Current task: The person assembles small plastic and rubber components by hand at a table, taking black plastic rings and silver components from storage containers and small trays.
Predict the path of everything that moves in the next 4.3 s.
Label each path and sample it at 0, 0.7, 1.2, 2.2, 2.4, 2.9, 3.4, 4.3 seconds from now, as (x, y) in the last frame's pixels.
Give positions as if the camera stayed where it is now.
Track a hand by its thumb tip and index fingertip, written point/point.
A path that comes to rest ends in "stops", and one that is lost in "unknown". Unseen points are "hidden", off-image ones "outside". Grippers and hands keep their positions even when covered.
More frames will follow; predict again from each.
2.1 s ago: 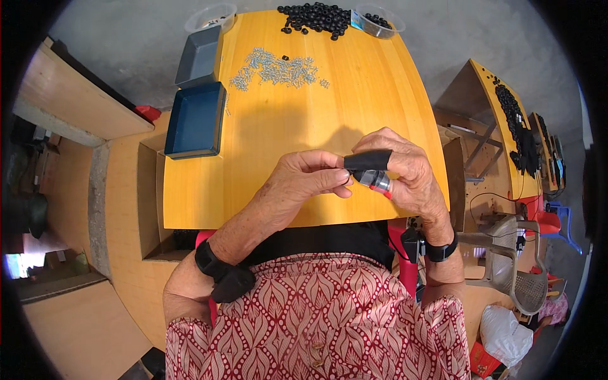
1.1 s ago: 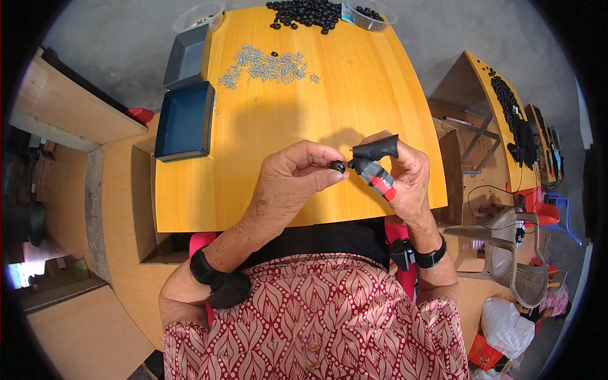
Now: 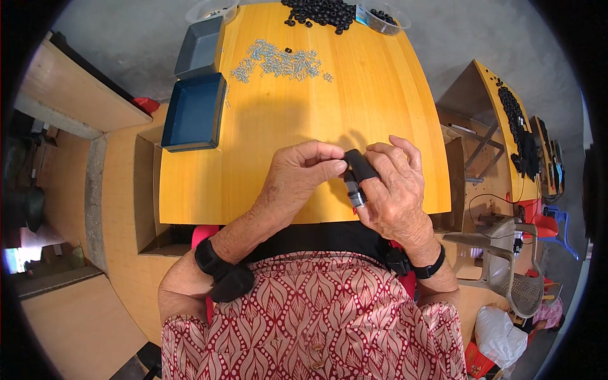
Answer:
left hand: (339, 166)/(341, 157) (339, 161)/(341, 155) (337, 159)/(340, 153) (341, 159)/(343, 156) (338, 148)/(343, 149) (343, 164)/(346, 160) (331, 127)/(357, 138) (334, 151)/(336, 146)
right hand: (359, 186)/(363, 171) (349, 175)/(354, 157) (345, 169)/(351, 152) (350, 175)/(361, 165) (353, 171)/(361, 154) (351, 175)/(362, 165) (331, 187)/(334, 172) (342, 168)/(357, 159)

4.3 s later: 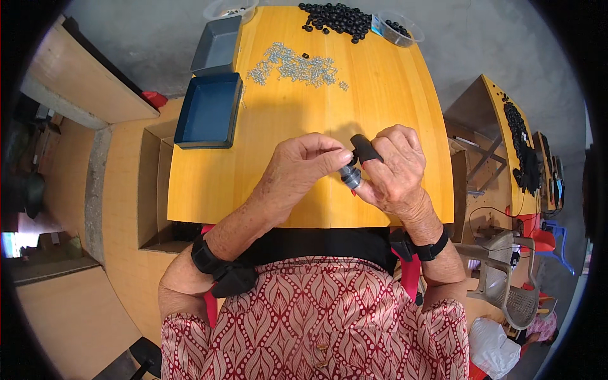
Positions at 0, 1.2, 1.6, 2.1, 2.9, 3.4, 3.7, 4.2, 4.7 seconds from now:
black plastic ring: (353, 159) (352, 169) hidden hidden (365, 166) (359, 166) stops
left hand: (348, 156)/(350, 151) (336, 141)/(345, 152) (349, 129)/(365, 136) (344, 129)/(371, 145) (364, 170)/(367, 160) (354, 167)/(360, 158) (352, 165)/(360, 161) (355, 173)/(360, 164) (355, 170)/(360, 161)
right hand: (353, 173)/(369, 165) (351, 174)/(366, 166) (335, 181)/(351, 174) (337, 192)/(349, 182) (363, 173)/(376, 152) (362, 178)/(368, 154) (369, 176)/(368, 151) (372, 176)/(371, 155) (376, 179)/(373, 161)

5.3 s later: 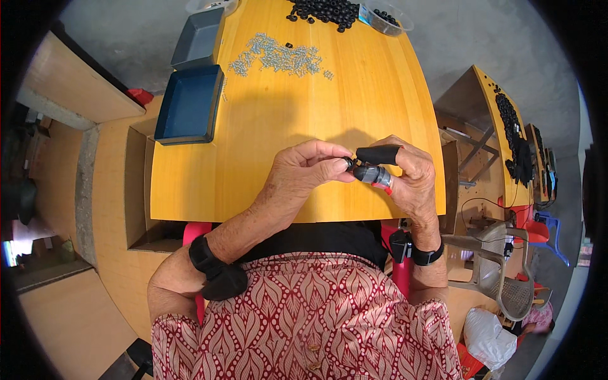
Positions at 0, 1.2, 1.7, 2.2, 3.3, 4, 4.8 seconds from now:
small black rubber plug: hidden hidden hidden (341, 156) hidden hidden (358, 156)
right hand: (362, 173)/(366, 155) (365, 174)/(363, 156) (361, 173)/(369, 160) (362, 181)/(369, 173) (355, 169)/(354, 151) (360, 173)/(360, 153) (363, 165)/(362, 148)

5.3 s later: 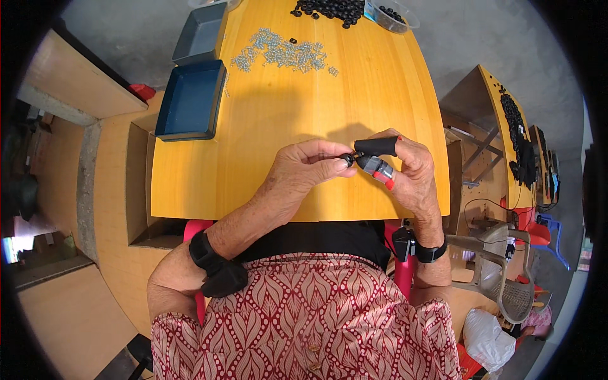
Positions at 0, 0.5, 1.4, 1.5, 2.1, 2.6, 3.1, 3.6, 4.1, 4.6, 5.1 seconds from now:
black plastic ring: (347, 160) (346, 161) (341, 154) (341, 153) (344, 154) (343, 153) (340, 151) (344, 153) (336, 157) (327, 161) (335, 148)
small black rubber plug: (358, 155) (356, 156) (344, 149) (344, 148) (347, 149) hidden hidden hidden hidden hidden hidden
left hand: (342, 165)/(348, 154) (344, 165)/(348, 155) (336, 153)/(342, 153) (335, 152)/(342, 152) (335, 144)/(344, 150) (337, 147)/(342, 154) (336, 145)/(342, 151) (336, 143)/(342, 149) (326, 121)/(345, 129) (321, 122)/(342, 129) (332, 143)/(335, 142)
right hand: (366, 165)/(363, 147) (364, 168)/(366, 154) (345, 170)/(356, 160) (346, 168)/(357, 157) (348, 166)/(360, 155) (338, 164)/(352, 157) (339, 163)/(352, 154) (341, 163)/(356, 156) (326, 168)/(337, 161) (332, 168)/(344, 162) (336, 159)/(350, 152)

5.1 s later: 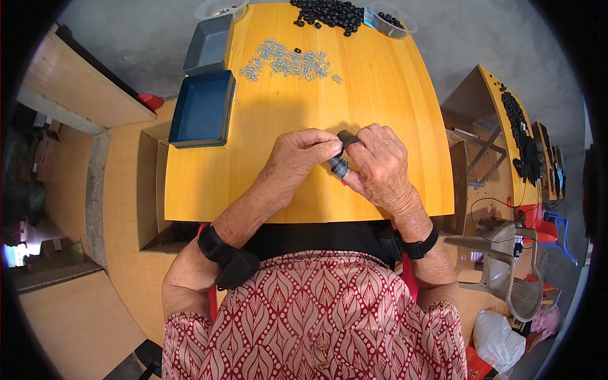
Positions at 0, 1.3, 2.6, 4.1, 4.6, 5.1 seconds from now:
black plastic ring: (340, 152) hidden (340, 140) (272, 51) (233, 38) hidden
left hand: (337, 147)/(340, 147) (328, 127)/(355, 145) (337, 146)/(342, 138) (263, 52)/(270, 43) (230, 33)/(232, 36) outside/(208, 3)
right hand: (341, 163)/(354, 155) (327, 183)/(334, 172) (349, 151)/(346, 129) (366, 144)/(366, 136) (381, 155)/(384, 151) (384, 155)/(386, 150)

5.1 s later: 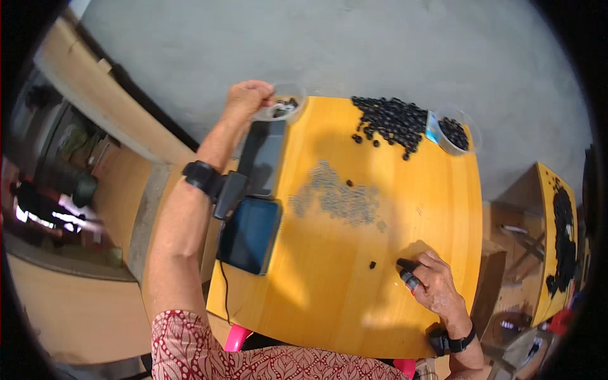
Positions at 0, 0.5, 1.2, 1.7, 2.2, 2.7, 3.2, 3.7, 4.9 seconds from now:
black plastic ring: (406, 157) (406, 157) (406, 157) (406, 157) (406, 157) (404, 155) (402, 153) (359, 246) (343, 276)
left hand: (269, 87)/(269, 90) (400, 119)/(395, 122) (401, 152)/(398, 148) (325, 271)/(334, 265) (342, 260)/(351, 258) (344, 261)/(353, 259) (347, 256)/(355, 254) (355, 242)/(362, 233) (340, 272)/(348, 266)
right hand: (409, 277)/(411, 273) (402, 275)/(401, 266) (408, 275)/(411, 271) (380, 271)/(380, 264) (374, 259)/(376, 252) (403, 171)/(408, 161) (404, 161)/(408, 152) (368, 252)/(364, 233) (376, 263)/(372, 247)

